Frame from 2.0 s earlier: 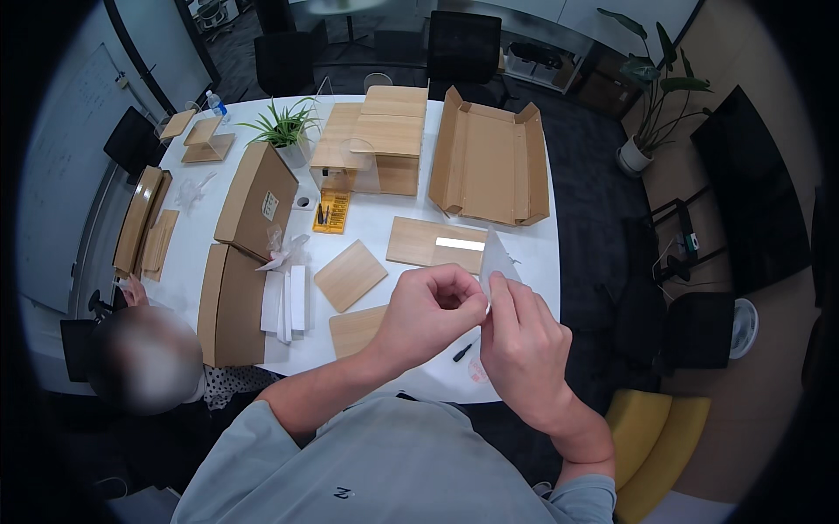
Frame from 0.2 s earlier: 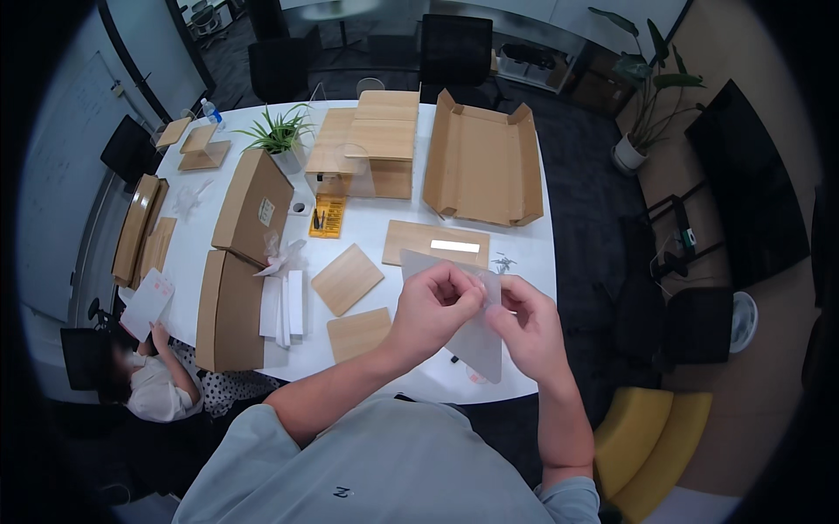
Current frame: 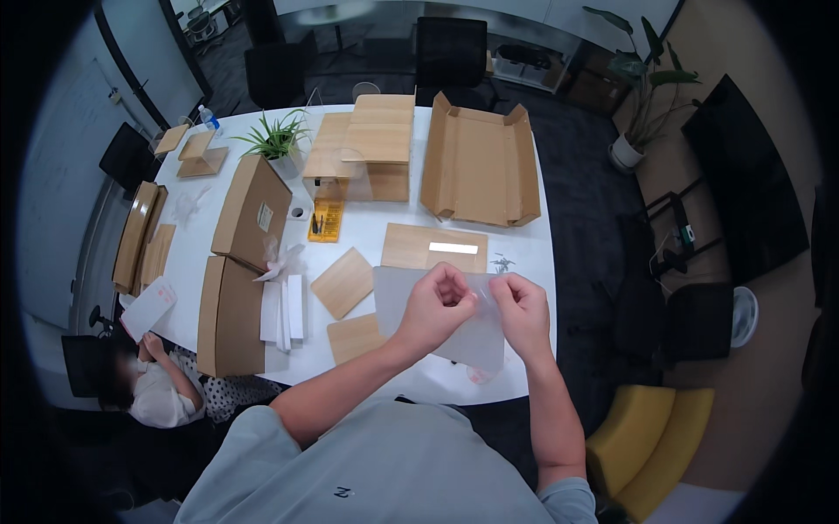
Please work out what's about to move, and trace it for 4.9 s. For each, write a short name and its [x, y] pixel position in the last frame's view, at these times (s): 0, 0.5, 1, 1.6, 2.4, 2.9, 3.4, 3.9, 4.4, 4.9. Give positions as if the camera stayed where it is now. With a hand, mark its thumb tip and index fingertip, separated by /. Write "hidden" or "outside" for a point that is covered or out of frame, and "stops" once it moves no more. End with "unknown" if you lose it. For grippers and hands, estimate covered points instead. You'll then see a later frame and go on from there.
translucent acrylic panel: [439, 312] [440, 295] [446, 300] [421, 313] [466, 294] [488, 327] [470, 299] [456, 311] [442, 346] [448, 322]
clear protective film: [475, 299] [474, 299] [472, 305] [465, 308] [420, 299] [240, 312] [272, 273] [256, 310] stops
left hand: [473, 301]/[467, 290] [471, 302]/[458, 312] [474, 299]/[464, 315] [479, 330]/[463, 347] [376, 298]/[365, 317] [210, 304]/[210, 315] [281, 284]/[273, 281] [461, 291]/[461, 269] [468, 298]/[461, 286] [448, 300]/[441, 290]
right hand: [497, 280]/[489, 289] [500, 271]/[494, 282] [486, 301]/[480, 304] [507, 312]/[493, 315] [536, 289]/[524, 287] [554, 330]/[542, 325] [534, 301]/[527, 300] [495, 293]/[496, 300] [505, 307]/[505, 272] [516, 315]/[532, 278]

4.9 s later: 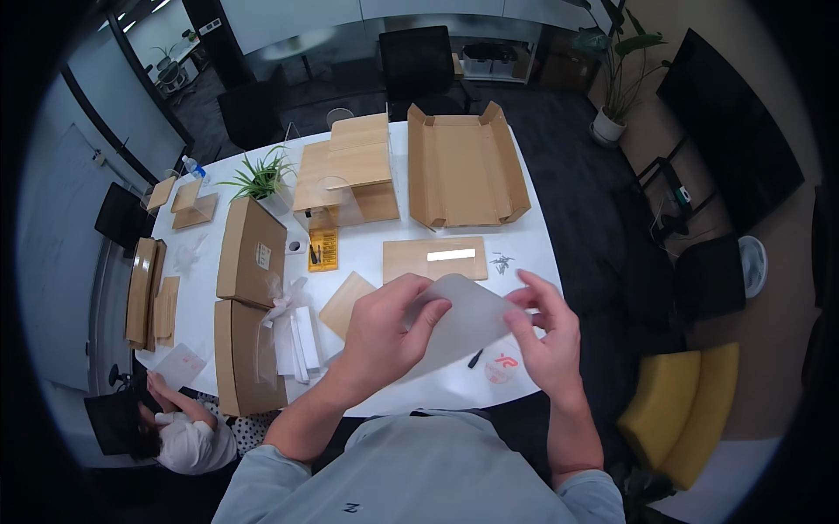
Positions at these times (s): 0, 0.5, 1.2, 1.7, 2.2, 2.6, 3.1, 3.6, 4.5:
translucent acrylic panel: [448, 327] [513, 323] [521, 335] [526, 325] [522, 323] [522, 323] [510, 336] [504, 366] [498, 285]
left hand: [444, 306]/[436, 298] [490, 360]/[480, 358] [479, 389]/[480, 388] [472, 383]/[470, 381] [471, 380]/[471, 380] [476, 379]/[475, 380] [492, 349]/[493, 352] [486, 356]/[483, 358] [434, 346]/[444, 334]
right hand: [515, 311]/[525, 271] [549, 290]/[524, 271] [517, 284]/[530, 286] [505, 285]/[535, 279] [504, 276]/[531, 278] [504, 273]/[528, 278] [520, 277]/[510, 297] [497, 343]/[514, 316] [562, 303]/[580, 263]

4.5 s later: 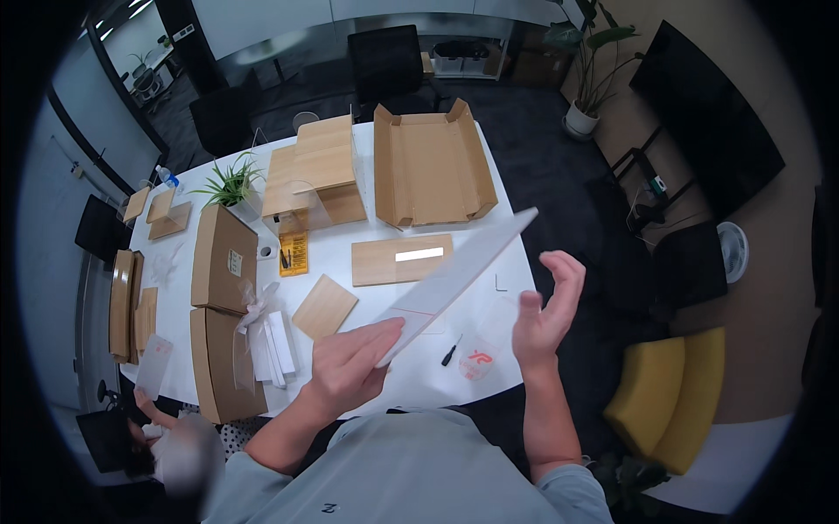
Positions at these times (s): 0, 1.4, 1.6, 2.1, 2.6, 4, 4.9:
translucent acrylic panel: [452, 282] [455, 266] [456, 265] [445, 282] [448, 273] [440, 291] [445, 285]
left hand: [391, 345]/[399, 333] [449, 343]/[445, 347] [443, 338]/[440, 340] [445, 333]/[442, 336] [442, 330]/[438, 338] [448, 330]/[444, 338] [446, 320]/[442, 331]
right hand: [518, 299]/[540, 257] [477, 316]/[459, 264] [479, 313]/[462, 263] [466, 324]/[455, 268] [470, 322]/[455, 270] [454, 330]/[445, 276] [465, 324]/[452, 265]

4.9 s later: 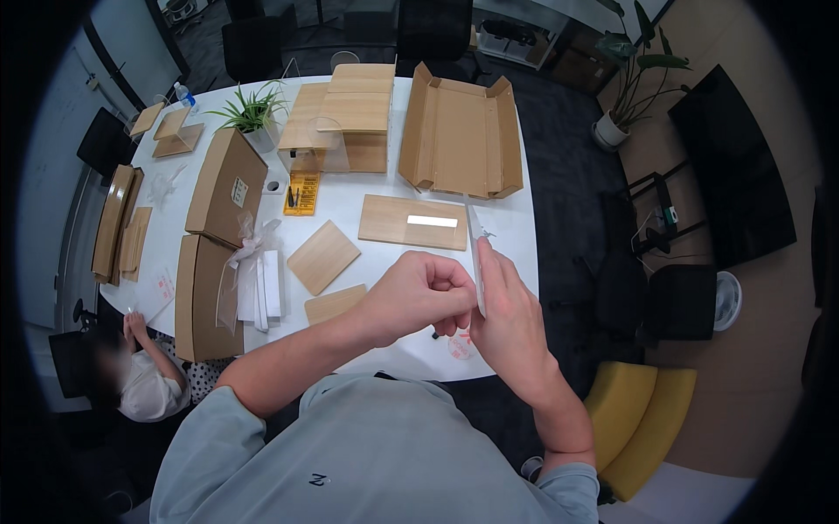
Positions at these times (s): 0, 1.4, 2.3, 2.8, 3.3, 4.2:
translucent acrylic panel: [477, 259] [474, 261] [452, 323] stops
left hand: [475, 297]/[468, 307] [476, 294]/[476, 293] [489, 309]/[492, 306] [486, 311]/[489, 305] [485, 315]/[488, 304] [478, 309]/[486, 301]
right hand: [484, 303]/[488, 240] [475, 303]/[476, 249] [474, 330]/[456, 321] [476, 333]/[456, 321] [472, 333]/[456, 324] [470, 329]/[452, 310]

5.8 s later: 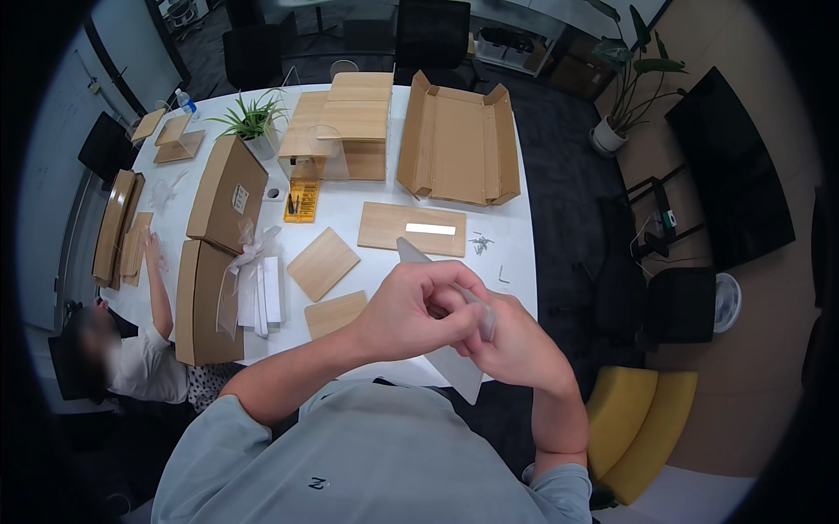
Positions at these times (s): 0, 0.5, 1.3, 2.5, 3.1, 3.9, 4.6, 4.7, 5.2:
translucent acrylic panel: [448, 322] [450, 323] [450, 323] [450, 319] [455, 311] [482, 248] [469, 262] [470, 259] [480, 250]
left hand: [475, 310]/[481, 312] [480, 317]/[485, 308] [477, 314]/[479, 306] [469, 308]/[477, 301] [472, 300]/[479, 289] [473, 289]/[466, 298] stops
right hand: [462, 330]/[451, 317] [460, 335]/[452, 314] [460, 334]/[451, 313] [457, 330]/[450, 308] [457, 321]/[446, 277] [483, 296]/[492, 237] [470, 302]/[479, 243] [472, 299]/[482, 241] [485, 297]/[491, 239]

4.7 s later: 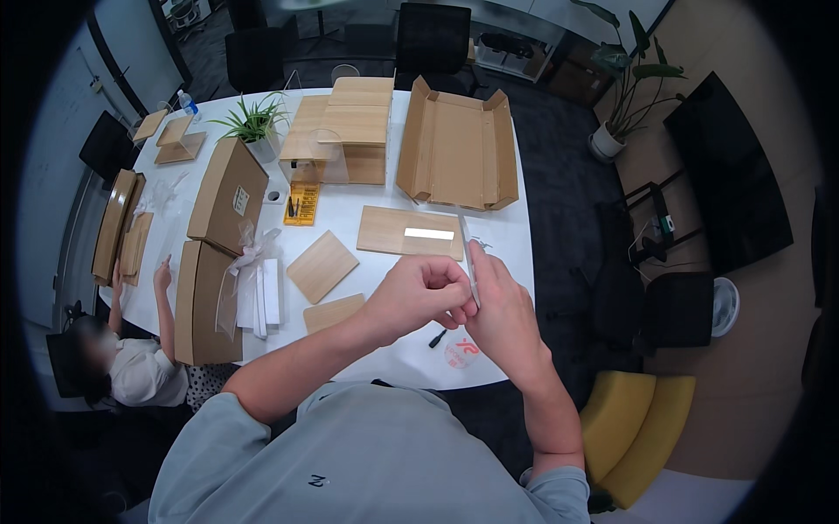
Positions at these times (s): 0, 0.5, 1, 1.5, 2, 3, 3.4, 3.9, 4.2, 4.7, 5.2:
translucent acrylic panel: [468, 262] [477, 253] [468, 266] [468, 264] [467, 267] [470, 265] [468, 266] [469, 262] [468, 262] [461, 281] [456, 285]
right hand: [469, 302]/[480, 245] [483, 300]/[488, 242] [468, 306]/[477, 247] [471, 305]/[478, 248] [465, 305]/[470, 250] [471, 304]/[479, 247] [466, 304]/[472, 248] [469, 300]/[478, 245] [467, 302]/[477, 245] [462, 300]/[460, 251] [464, 306]/[455, 258]

